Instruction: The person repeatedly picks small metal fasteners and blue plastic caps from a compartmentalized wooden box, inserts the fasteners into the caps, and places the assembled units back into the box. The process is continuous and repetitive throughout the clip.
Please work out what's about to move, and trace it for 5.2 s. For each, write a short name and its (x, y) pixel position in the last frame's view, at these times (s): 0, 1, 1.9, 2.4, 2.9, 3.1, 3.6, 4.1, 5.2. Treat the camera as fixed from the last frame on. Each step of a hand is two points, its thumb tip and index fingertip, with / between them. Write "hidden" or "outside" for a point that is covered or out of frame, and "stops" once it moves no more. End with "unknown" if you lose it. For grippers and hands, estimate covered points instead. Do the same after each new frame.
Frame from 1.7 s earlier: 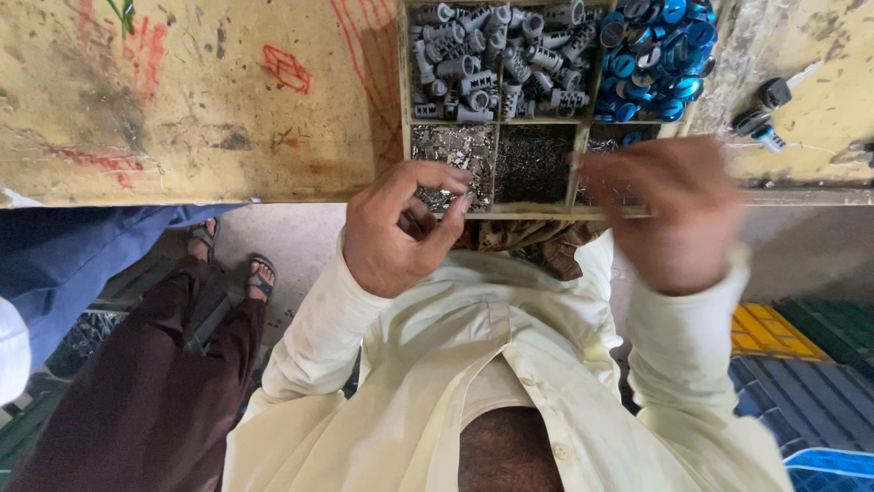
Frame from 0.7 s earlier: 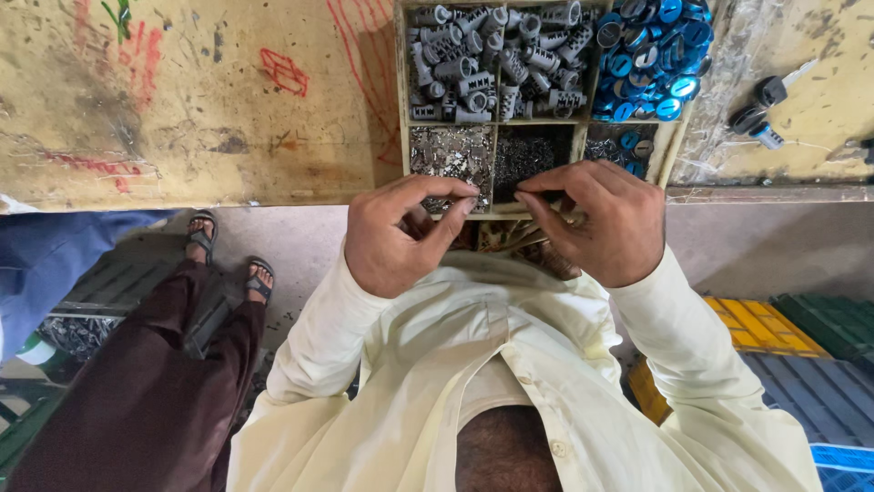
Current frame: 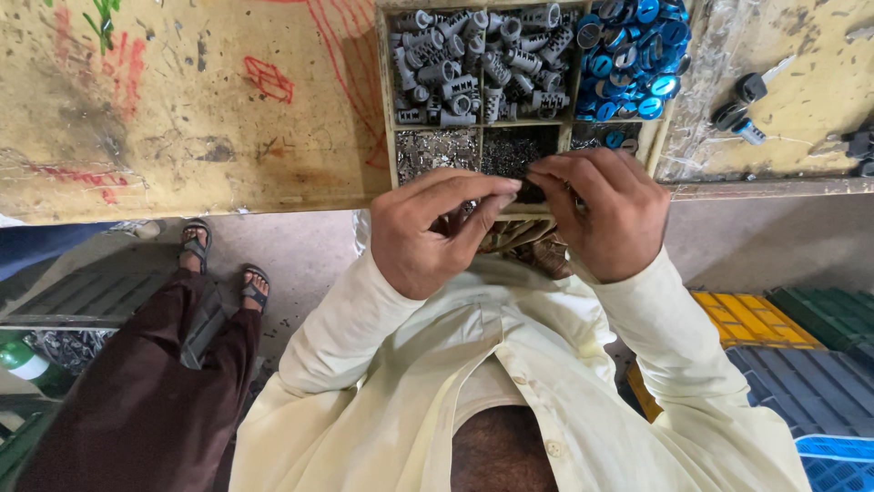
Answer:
small metal shutter piece: (515, 193) (527, 212) (510, 212) (534, 215) (552, 216) (557, 207) (532, 201) (481, 214) (502, 211)
left hand: (501, 196)/(507, 178) (511, 224)/(514, 206) (502, 219)/(504, 210) (520, 223)/(520, 213) (534, 227)/(541, 216) (538, 210)/(552, 204) (518, 215)/(522, 205) (473, 221)/(483, 211) (505, 231)/(479, 214)
right hand: (548, 180)/(554, 174) (543, 213)/(537, 216) (589, 183)/(596, 177) (578, 188)/(585, 185) (607, 186)/(621, 179) (566, 217)/(588, 215) (539, 211)/(555, 210) (504, 245)/(499, 211) (533, 218)/(529, 210)

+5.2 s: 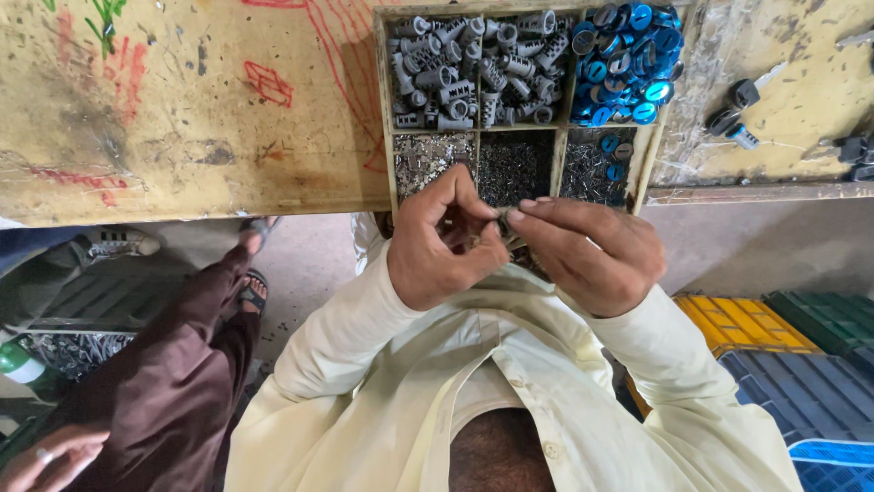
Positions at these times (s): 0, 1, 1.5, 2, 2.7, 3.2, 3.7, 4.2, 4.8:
black-headed keys with lock cylinder: (733, 111) (733, 111) (733, 111) (733, 111) (733, 111) (689, 218) (516, 283) hidden hidden
grey lock cylinder: (508, 221) (542, 218) (552, 223) (534, 221) (526, 255) (514, 224) hidden hidden hidden
blue slotted cap: hidden hidden (562, 206) (546, 214) (540, 254) (528, 226) hidden hidden hidden
left hand: (501, 237)/(475, 221) (531, 245)/(546, 216) (542, 236)/(558, 199) (524, 232)/(536, 196) (523, 270)/(536, 240) (513, 239)/(529, 215) (494, 286)/(488, 232) (454, 204)/(452, 187) (451, 216)/(449, 202)
right hand: (529, 225)/(524, 217) (631, 170)/(639, 161) (577, 223)/(594, 191) (563, 220)/(563, 207) (576, 241)/(566, 230) (702, 218)/(695, 206) (524, 295)/(502, 273) (499, 187)/(507, 170) (518, 202)/(529, 189)

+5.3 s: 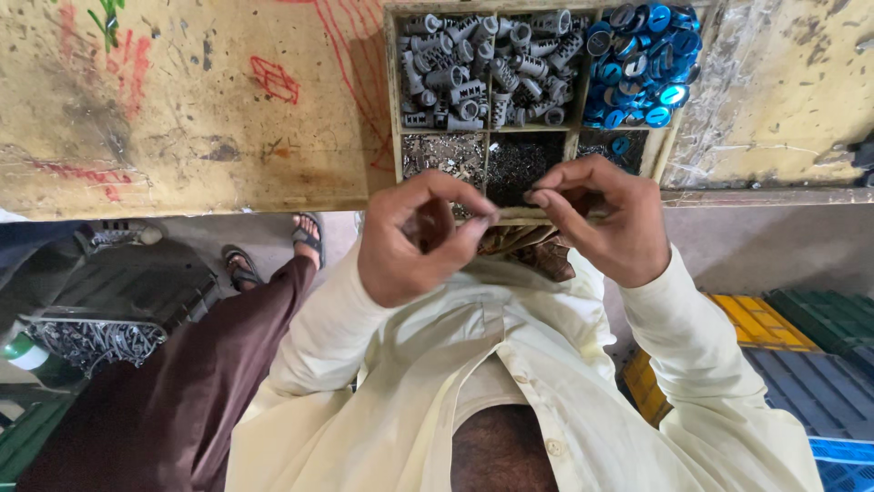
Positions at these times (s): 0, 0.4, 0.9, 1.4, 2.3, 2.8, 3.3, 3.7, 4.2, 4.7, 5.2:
small metal shutter piece: (493, 219) (535, 221) (537, 220) (528, 213) (531, 212) (530, 209) (528, 215) (554, 218) (551, 205) (522, 199) (465, 218)
left hand: (479, 228)/(482, 212) (517, 227)/(529, 214) (520, 228)/(529, 213) (514, 225)/(515, 210) (520, 221)/(514, 209) (516, 224)/(516, 208) (514, 227)/(518, 212) (538, 228)/(545, 216) (529, 210)/(549, 209) (511, 213)/(511, 215) (461, 235)/(456, 221)
right hand: (541, 201)/(547, 186) (559, 223)/(552, 216) (557, 221)/(549, 221) (541, 218)/(540, 212) (548, 218)/(547, 208) (547, 216)/(553, 209) (603, 187)/(605, 182) (604, 196)/(613, 183) (565, 207)/(579, 210) (534, 218)/(539, 211) (493, 239)/(480, 227)

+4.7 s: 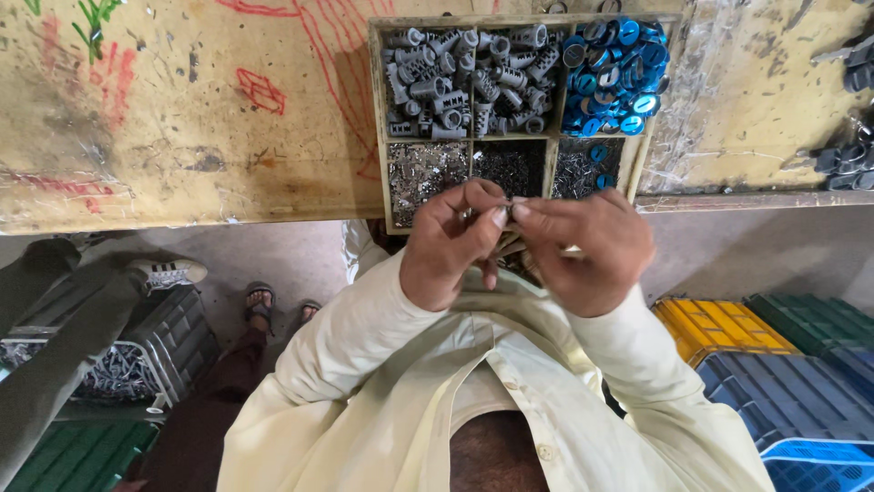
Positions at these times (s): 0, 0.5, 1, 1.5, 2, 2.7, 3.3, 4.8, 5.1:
grey lock cylinder: hidden hidden (489, 157) (517, 230) (514, 214) (523, 235) (549, 222) (512, 227) (498, 214)
blue slotted cap: hidden hidden hidden hidden hidden (602, 156) (564, 213) (526, 229) (513, 214)
small metal shutter piece: (508, 205) (454, 223) (470, 200) (503, 229) hidden hidden hidden hidden hidden
left hand: (497, 218)/(498, 221) (450, 241)/(445, 227) (458, 207)/(455, 195) (497, 245)/(480, 231) (504, 227)/(494, 212) (511, 254)/(525, 228) (539, 242)/(555, 212) (521, 245)/(525, 210) (506, 228)/(510, 199)
right hand: (520, 223)/(525, 216) (481, 243)/(468, 231) (504, 179)/(515, 167) (530, 236)/(527, 218) (531, 224)/(531, 205) (616, 159)/(625, 153) (568, 218)/(570, 197) (820, 13)/outside (758, 102)/(768, 89)

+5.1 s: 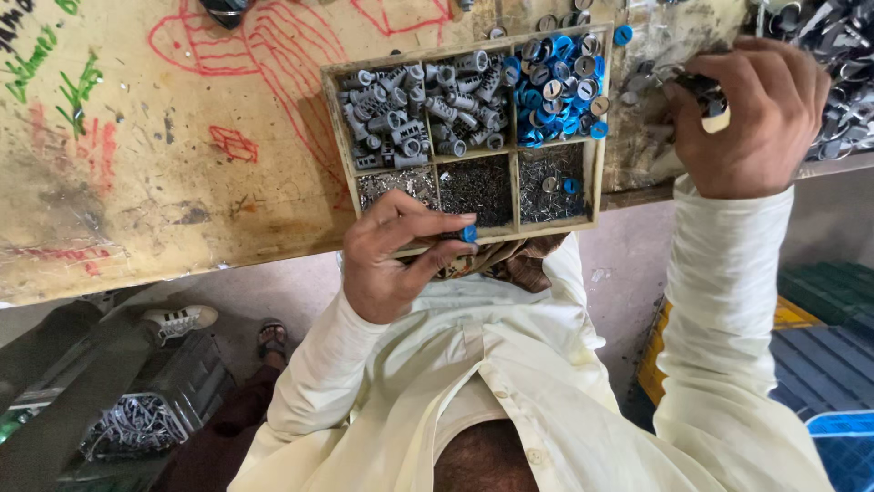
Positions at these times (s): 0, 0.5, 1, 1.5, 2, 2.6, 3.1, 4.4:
grey lock cylinder: (455, 235) (486, 240) (480, 248) (551, 189) (641, 114) stops
blue slotted cap: (468, 234) (500, 242) (490, 247) (559, 194) (644, 128) stops
black-headed keys on a ring: (699, 90) (647, 185) (524, 244) (655, 162) (655, 140) stops
small metal shutter piece: hidden hidden hidden hidden hidden (404, 258) (427, 234) (441, 238)
left hand: (465, 247)/(463, 220) (488, 257)/(497, 231) (472, 263)/(484, 241) (429, 253)/(415, 239) (410, 233)/(396, 221) (391, 254)/(402, 249) (419, 241)/(407, 221) (429, 245)/(432, 235)
right hand: (695, 95)/(699, 83) (649, 181)/(668, 156) (517, 236)/(549, 228) (658, 161)/(665, 146) (465, 227)/(463, 216) (475, 220)/(474, 211) (474, 223)/(473, 214) (508, 216)/(506, 212)

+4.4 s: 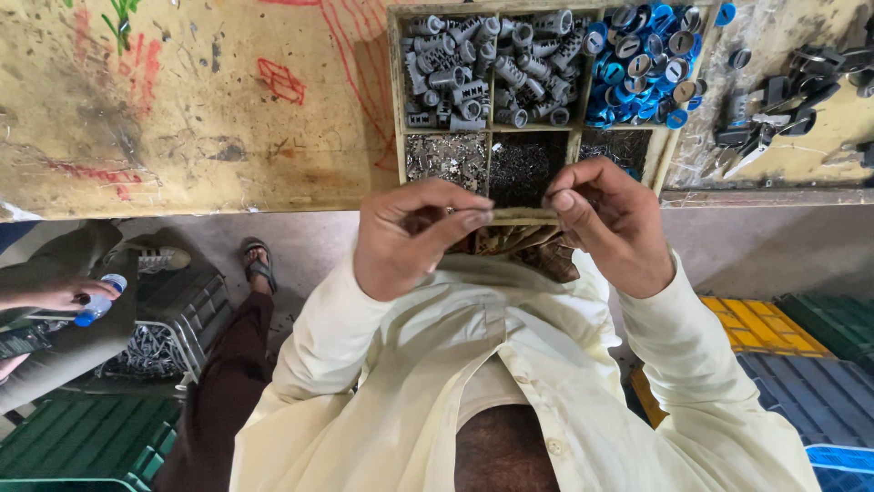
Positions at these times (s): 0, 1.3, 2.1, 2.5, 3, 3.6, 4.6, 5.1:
small metal shutter piece: (492, 212) (522, 227) (550, 216) (558, 207) (533, 203) (487, 213) (505, 213) (499, 214)
left hand: (477, 217)/(482, 208) (516, 234)/(524, 224) (544, 224)/(541, 216) (542, 207)/(562, 201) (520, 210)/(533, 196) (472, 218)/(478, 207) (500, 239)/(485, 221) (497, 236)/(476, 218)
right hand: (563, 199)/(560, 194) (599, 177)/(616, 167) (605, 191)/(615, 188) (564, 215)/(589, 217) (542, 216)/(556, 213) (507, 91)/(508, 51) (530, 220)/(527, 203) (543, 222)/(515, 207)

